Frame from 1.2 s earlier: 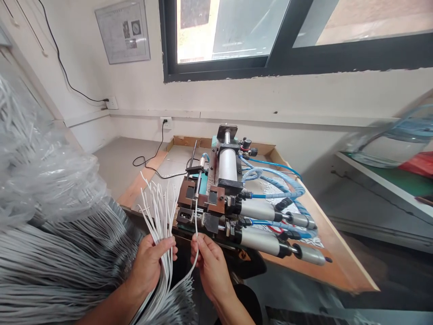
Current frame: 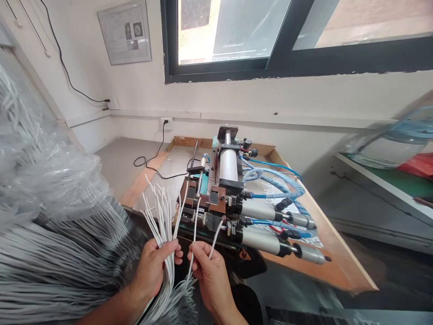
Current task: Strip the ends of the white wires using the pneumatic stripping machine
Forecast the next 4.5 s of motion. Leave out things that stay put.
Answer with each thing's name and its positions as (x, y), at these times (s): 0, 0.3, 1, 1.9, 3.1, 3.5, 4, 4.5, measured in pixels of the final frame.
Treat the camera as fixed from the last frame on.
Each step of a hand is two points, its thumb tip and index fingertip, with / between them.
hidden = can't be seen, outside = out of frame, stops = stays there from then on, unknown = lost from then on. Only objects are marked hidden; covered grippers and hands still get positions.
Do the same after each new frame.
white wire: (195, 237) (197, 235) (194, 234) (217, 239) hidden hidden hidden hidden
left hand: (177, 240)/(179, 244) (177, 240)/(176, 242) (174, 236)/(173, 244) (180, 248)/(178, 246) (183, 248)/(182, 248) (180, 241)/(178, 243) stops
right hand: (193, 241)/(192, 253) (194, 242)/(194, 255) (190, 239)/(199, 254) (193, 244)/(190, 255) (186, 238)/(180, 241) (193, 238)/(192, 243) (193, 233)/(194, 243) (183, 252)/(181, 256)

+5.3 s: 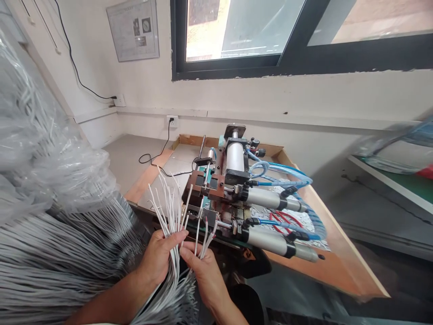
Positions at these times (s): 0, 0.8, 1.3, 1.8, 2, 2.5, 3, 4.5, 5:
bundle of white wires: (173, 235) (174, 219) (176, 232) (173, 233) (173, 233) (171, 237) (171, 236) (173, 250) (172, 243)
left hand: (186, 233)/(186, 229) (184, 213)/(183, 216) (192, 233)/(189, 240) (185, 229)/(186, 234) (185, 230)/(186, 234) (184, 234)/(186, 234) (180, 233)/(182, 237) (185, 248)/(187, 249) (181, 242)/(184, 242)
right hand: (183, 247)/(179, 245) (200, 221)/(199, 222) (196, 223)/(191, 227) (199, 223)/(196, 231) (198, 221)/(195, 229) (196, 230)/(191, 234) (199, 225)/(195, 230) (192, 234)/(186, 234) (198, 225)/(198, 228)

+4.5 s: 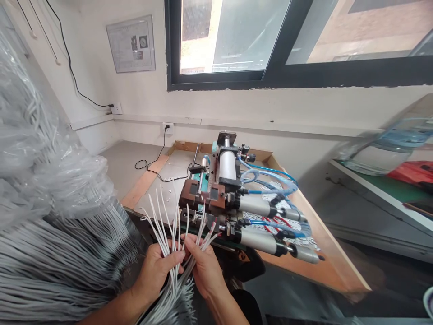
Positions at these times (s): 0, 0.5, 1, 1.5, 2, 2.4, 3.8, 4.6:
bundle of white wires: (170, 253) (169, 246) (169, 246) (171, 255) (168, 250) (168, 248) (170, 244) (168, 242)
left hand: (183, 250)/(184, 252) (179, 245)/(181, 245) (180, 244)/(182, 246) (184, 256)/(186, 268) (177, 246)/(184, 252) (178, 245)/(184, 251) (180, 241)/(183, 241) (179, 237)/(183, 241)
right hand: (188, 236)/(183, 236) (195, 227)/(195, 231) (194, 224)/(195, 230) (195, 226)/(186, 231) (195, 237)/(191, 243) (193, 235)/(190, 242) unknown

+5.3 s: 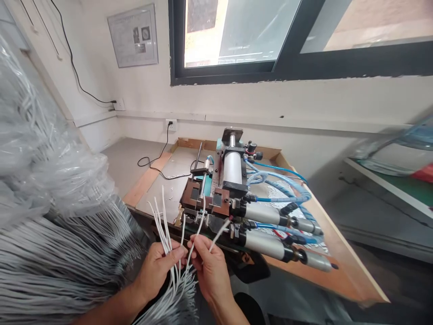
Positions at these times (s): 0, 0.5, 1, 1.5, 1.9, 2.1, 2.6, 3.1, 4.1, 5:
bundle of white wires: (170, 249) (165, 242) (166, 241) (165, 241) (167, 243) (162, 244) (161, 239) (165, 239) stops
white wire: (216, 238) (219, 243) (220, 239) (217, 238) (207, 278) (206, 285) hidden hidden hidden hidden
left hand: (183, 248)/(187, 257) (176, 237)/(180, 242) (179, 238)/(182, 244) (177, 237)/(181, 241) (181, 238)/(182, 236) (179, 239)/(180, 239) (172, 231)/(178, 234) (176, 234)/(182, 237) (177, 236)/(187, 236) (177, 234)/(183, 235)
right hand: (193, 238)/(190, 241) (194, 240)/(194, 244) (194, 237)/(196, 249) (194, 237)/(193, 246) (182, 280)/(181, 289) (180, 286)/(180, 295) (197, 259)/(194, 263) (193, 237)/(195, 250) (197, 240)/(191, 248) (196, 234)/(188, 240)

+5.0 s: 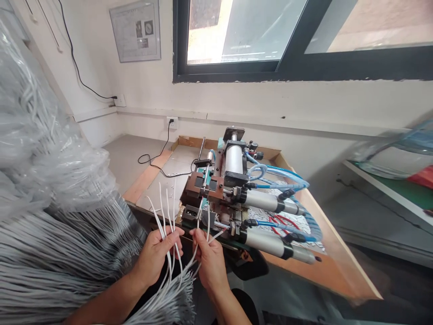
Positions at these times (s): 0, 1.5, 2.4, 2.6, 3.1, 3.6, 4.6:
bundle of white wires: (168, 237) hidden (169, 236) (167, 236) (163, 227) (166, 228) (169, 251)
white wire: hidden hidden (197, 229) (196, 229) (214, 239) (215, 240) (217, 246)
right hand: (197, 232)/(189, 237) (253, 245)/(246, 238) (196, 233)/(190, 241) (195, 234)/(188, 240) (195, 244)/(191, 243) (195, 245)/(190, 247) (194, 238)/(192, 241)

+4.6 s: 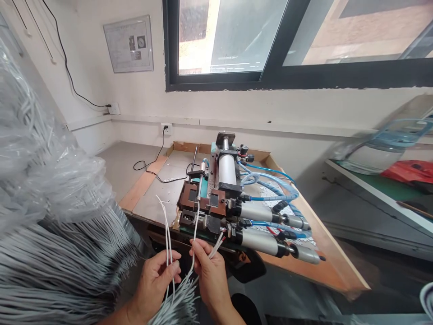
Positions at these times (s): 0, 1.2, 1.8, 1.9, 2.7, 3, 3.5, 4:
bundle of white wires: (169, 257) (169, 254) (171, 256) (173, 258) (187, 250) (189, 247) (197, 234) (197, 234)
left hand: (178, 261)/(181, 259) (177, 259)/(183, 254) (179, 264)/(185, 260) (180, 267)/(187, 264) (180, 224)/(187, 228) (179, 222)/(183, 217) (178, 227)/(183, 227) (177, 227)/(183, 228)
right hand: (193, 242)/(191, 246) (194, 236)/(190, 237) (194, 233)/(190, 237) (194, 233)/(188, 236) (191, 261)/(184, 266) (193, 261)/(187, 262) (196, 238)/(190, 237) (197, 237)/(191, 240)

